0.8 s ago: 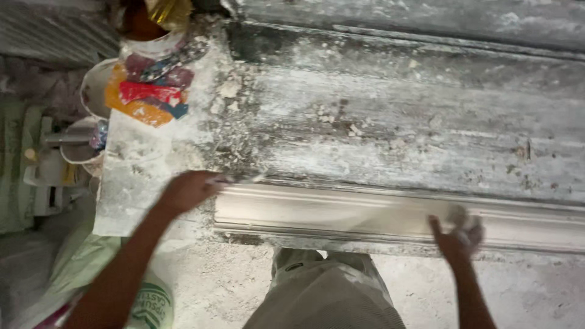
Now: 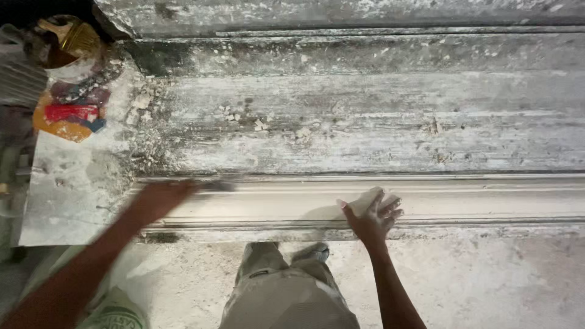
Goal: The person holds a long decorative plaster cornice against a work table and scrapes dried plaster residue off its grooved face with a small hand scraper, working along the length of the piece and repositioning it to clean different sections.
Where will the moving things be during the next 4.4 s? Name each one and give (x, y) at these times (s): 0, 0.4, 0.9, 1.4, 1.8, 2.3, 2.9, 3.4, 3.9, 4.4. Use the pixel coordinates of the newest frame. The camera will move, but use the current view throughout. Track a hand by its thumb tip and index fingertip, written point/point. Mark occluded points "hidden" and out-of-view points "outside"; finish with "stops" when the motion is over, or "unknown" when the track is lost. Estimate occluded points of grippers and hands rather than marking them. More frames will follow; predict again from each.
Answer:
small metal hand scraper: (212, 186) (314, 186) (245, 189) (322, 187) (290, 186) (285, 181) (434, 177) (291, 181) (350, 175) (443, 176)
left hand: (190, 191)/(197, 184) (295, 196)/(294, 188) (228, 203)/(229, 197) (313, 196)/(309, 193) (286, 198)/(289, 186) (272, 195)/(279, 186) (420, 194)/(431, 177) (288, 193)/(288, 179) (333, 187)/(343, 174) (425, 185)/(435, 177)
right hand: (342, 206)/(383, 190) (342, 207)/(382, 192) (340, 210)/(394, 201) (364, 213)/(420, 204) (369, 215)/(424, 208) (366, 215)/(418, 210) (419, 218)/(429, 208) (444, 213)/(488, 199) (452, 213)/(502, 199) (455, 210)/(507, 194)

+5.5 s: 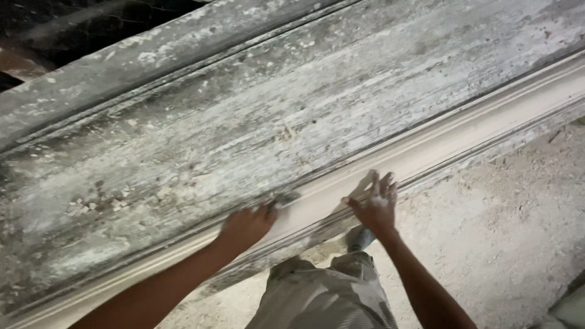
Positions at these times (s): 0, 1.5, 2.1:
small metal hand scraper: (282, 200) (295, 177) (404, 142)
left hand: (262, 220)/(270, 208) (290, 190)/(291, 177) (386, 158)/(406, 140)
right hand: (343, 201)/(373, 173) (425, 160)/(454, 133) (430, 161)/(466, 133)

